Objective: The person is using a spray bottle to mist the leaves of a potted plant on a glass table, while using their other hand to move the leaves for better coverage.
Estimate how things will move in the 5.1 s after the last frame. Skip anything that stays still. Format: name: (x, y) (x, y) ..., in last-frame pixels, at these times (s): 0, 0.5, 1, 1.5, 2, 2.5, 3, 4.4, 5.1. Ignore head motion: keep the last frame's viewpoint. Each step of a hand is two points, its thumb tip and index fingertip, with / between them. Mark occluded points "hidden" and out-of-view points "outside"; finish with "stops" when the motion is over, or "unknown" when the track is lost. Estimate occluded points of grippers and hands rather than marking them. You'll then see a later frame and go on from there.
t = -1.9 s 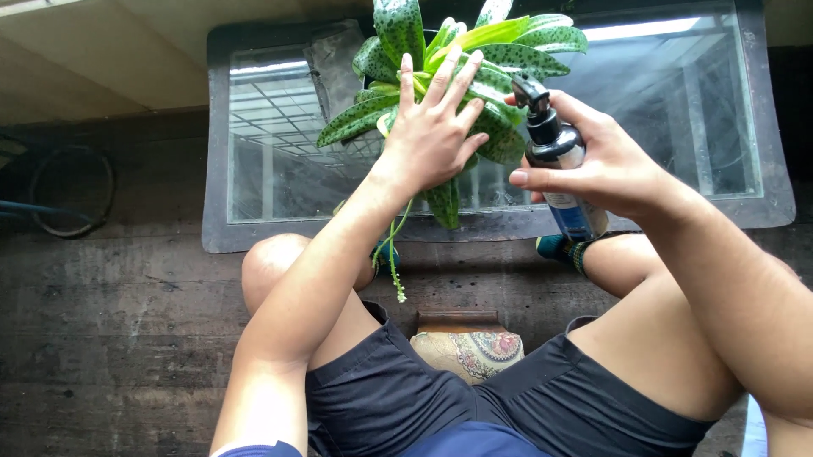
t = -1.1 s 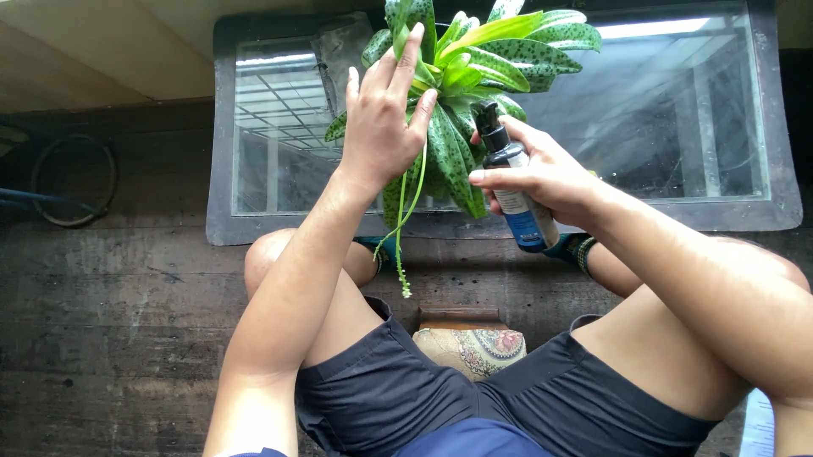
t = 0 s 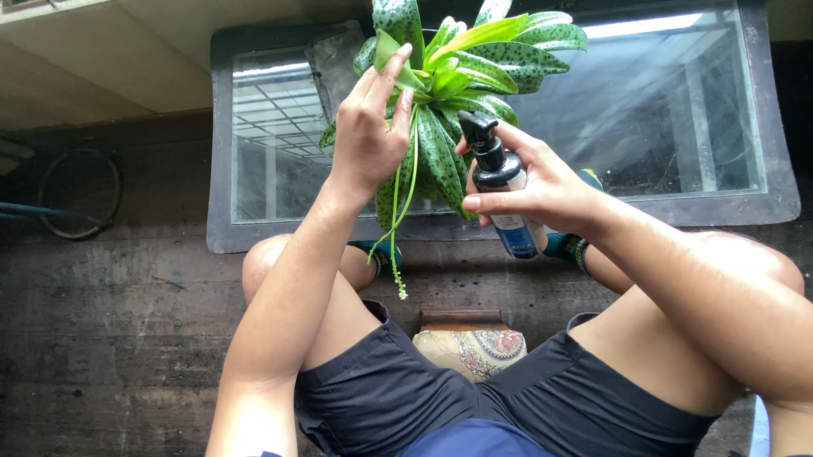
dark spray bottle with blue and white label: (504, 190) (505, 190) (502, 194) (501, 192) (503, 190) (512, 195) (528, 168) (594, 136) (553, 163)
potted plant with spotted green leaves: (434, 98) (436, 100) (436, 98) (436, 99) (437, 99) (435, 99) (432, 100) (453, 101) (443, 100)
left hand: (404, 95)/(404, 43) (376, 67)/(367, 32) (362, 64)/(340, 31) (378, 73)/(348, 34) (386, 80)/(362, 43) (390, 85)/(376, 53) (409, 99)/(423, 74) (443, 115)/(463, 69) (434, 90)/(427, 51)
right hand: (466, 207)/(460, 155) (465, 209)/(461, 152) (462, 222)/(449, 154) (460, 217)/(446, 132) (461, 216)/(456, 155) (462, 193)/(470, 164) (483, 161)/(498, 97) (544, 146)/(568, 59) (511, 189)/(501, 114)

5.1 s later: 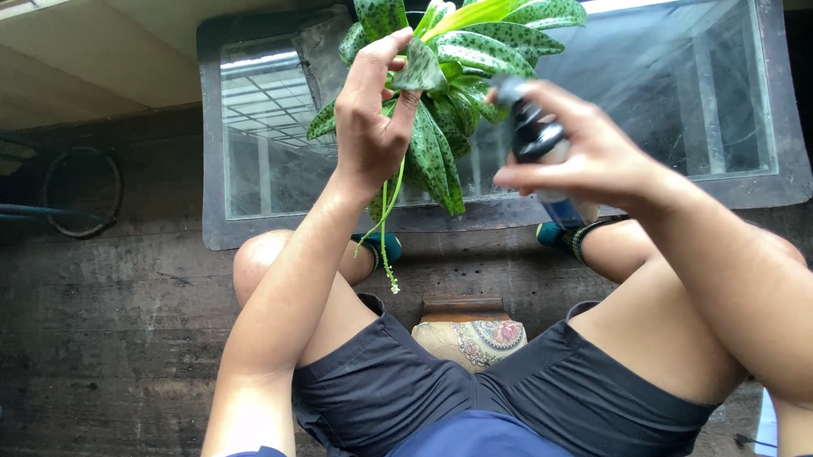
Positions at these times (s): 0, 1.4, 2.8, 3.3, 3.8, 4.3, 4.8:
dark spray bottle with blue and white label: (544, 152) (515, 179) (573, 115) (566, 116) (568, 118) (570, 120) (563, 116)
left hand: (418, 78)/(407, 37) (411, 84)/(397, 44) (356, 68)/(356, 40) (344, 77)/(350, 81) (345, 68)/(354, 76) (377, 54)/(378, 70) (364, 55)/(366, 75)
right hand: (499, 182)/(488, 102) (468, 189)/(476, 119) (524, 117)/(545, 30) (517, 121)/(539, 35) (521, 124)/(540, 31) (523, 127)/(545, 32) (515, 125)/(535, 32)

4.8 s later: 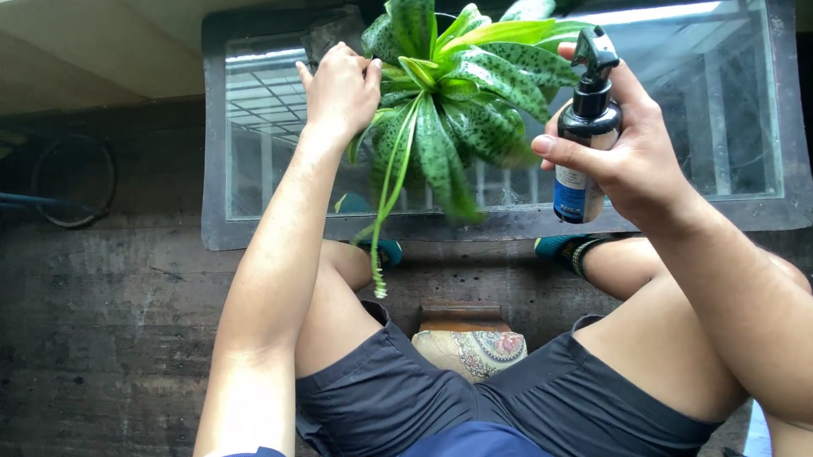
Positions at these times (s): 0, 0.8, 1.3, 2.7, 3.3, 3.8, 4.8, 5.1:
dark spray bottle with blue and white label: (586, 138) (574, 146) (569, 145) (574, 151) (575, 164) (567, 173) (558, 174) (561, 200)
potted plant with spotted green leaves: (437, 91) (440, 92) (437, 91) (440, 93) (425, 104) (428, 106) (440, 96) (440, 94)
left hand: (377, 60)/(377, 80) (366, 47)/(365, 86) (372, 56)/(371, 87) (361, 82)/(351, 103) (358, 154)/(354, 163) (380, 163)/(380, 183) (465, 173)/(463, 136) (475, 151)/(466, 143)
right hand: (536, 145)/(561, 51) (525, 156)/(544, 62) (519, 155)/(537, 61) (522, 165)/(538, 71) (523, 181)/(538, 85) (516, 194)/(527, 100) (515, 208)/(530, 125) (517, 234)/(518, 149)

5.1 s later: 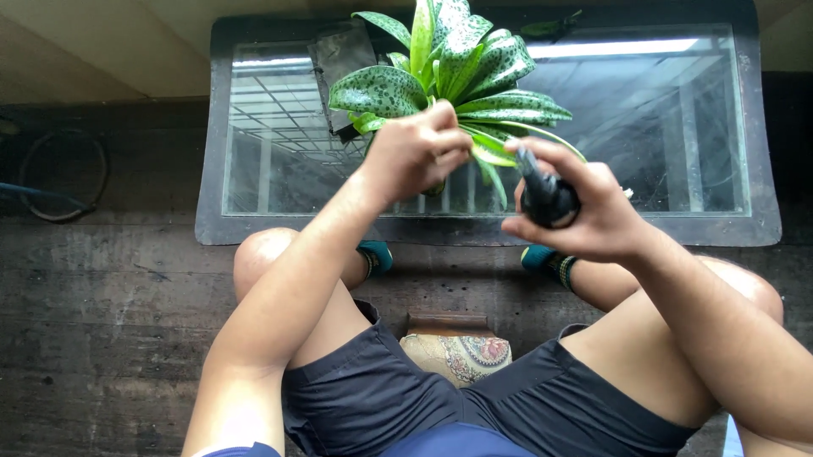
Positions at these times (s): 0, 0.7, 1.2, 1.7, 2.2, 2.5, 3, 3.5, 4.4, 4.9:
dark spray bottle with blue and white label: (549, 197) (502, 210) (494, 246) (487, 244) (477, 220) (465, 216) (459, 214) (459, 217) (471, 215) (472, 218)
left hand: (470, 155)/(462, 147) (437, 120)/(435, 119) (425, 162)/(418, 159) (396, 173)/(367, 165) (395, 133)/(385, 124) (402, 123)/(388, 120) (405, 125)/(386, 128) (406, 128)/(386, 130) (378, 154)/(354, 168) (390, 183)/(366, 163)
right hand: (507, 229)/(511, 148) (463, 218)/(469, 167) (479, 280)/(450, 226) (468, 281)/(437, 222) (453, 240)/(443, 176) (440, 236)/(436, 178) (433, 236)/(437, 190) (437, 239)/(434, 193) (448, 240)/(439, 181) (450, 244)/(440, 183)

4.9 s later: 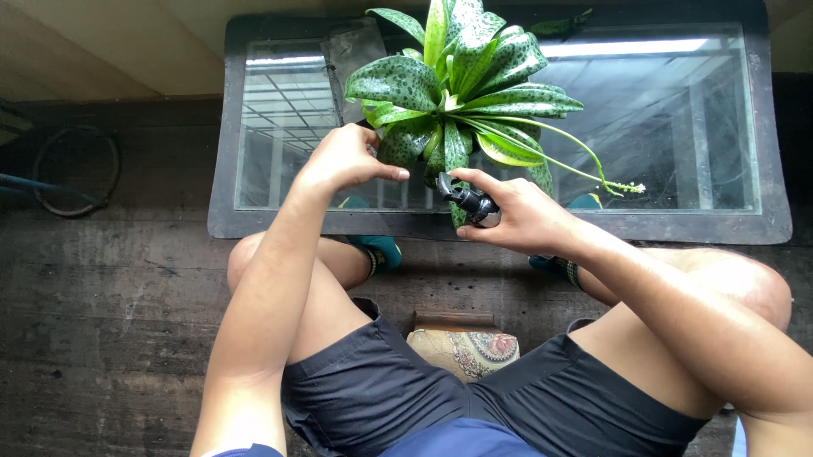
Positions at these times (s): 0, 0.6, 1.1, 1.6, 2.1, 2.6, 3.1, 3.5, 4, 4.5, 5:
dark spray bottle with blue and white label: (484, 211) (484, 212) (470, 216) (455, 197) (453, 198) (456, 208) (458, 216) (467, 203) (509, 186) (554, 154) (554, 160)
left hand: (403, 176)/(378, 157) (401, 125)/(390, 153) (378, 93)/(374, 104) (370, 86)/(364, 100) (374, 90)/(366, 106) (375, 93)/(371, 113) (391, 102)/(385, 122) (398, 123)/(384, 145) (391, 108)/(381, 118) (389, 105)/(382, 119) (373, 88)/(349, 80)
right hand: (462, 236)/(452, 176) (462, 237)/(451, 176) (455, 233)/(440, 178) (435, 214)/(433, 160) (430, 215)/(434, 174) (432, 228)/(436, 185) (436, 237)/(425, 184) (439, 225)/(436, 163) (468, 186)/(477, 133) (514, 152)/(526, 71) (511, 161)/(527, 74)

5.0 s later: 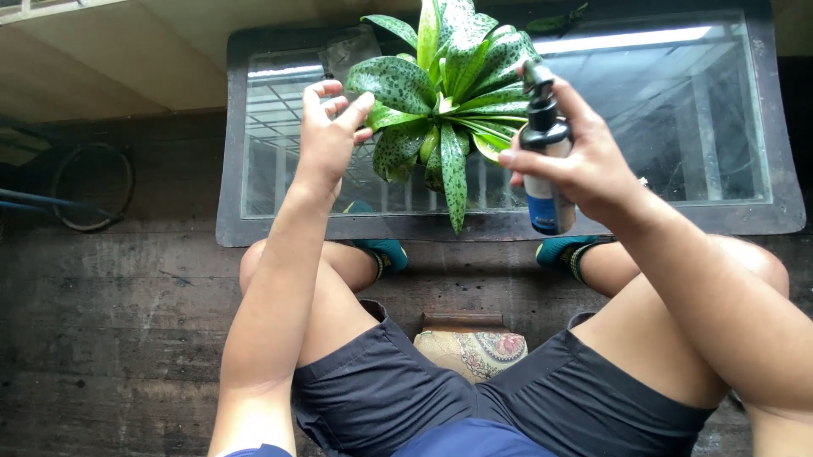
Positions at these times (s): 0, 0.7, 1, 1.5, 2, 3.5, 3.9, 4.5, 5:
dark spray bottle with blue and white label: (546, 159) (479, 201) (480, 195) (500, 181) (527, 175) (533, 150) (476, 127) (437, 147) (437, 185)
left hand: (367, 96)/(344, 88) (375, 97)/(344, 37) (373, 99)/(333, 33) (341, 88)/(304, 61) (377, 94)/(360, 64) (534, 224)/(537, 142) (492, 166)/(494, 102) (464, 168)/(458, 99) (473, 186)/(460, 132)
right hand: (503, 162)/(515, 75) (450, 222)/(446, 163) (448, 213)/(455, 162) (459, 192)/(458, 127) (487, 167)/(497, 132) (479, 182)/(520, 72) (513, 158)/(525, 55) (522, 111)/(516, 79) (523, 125)/(517, 98)

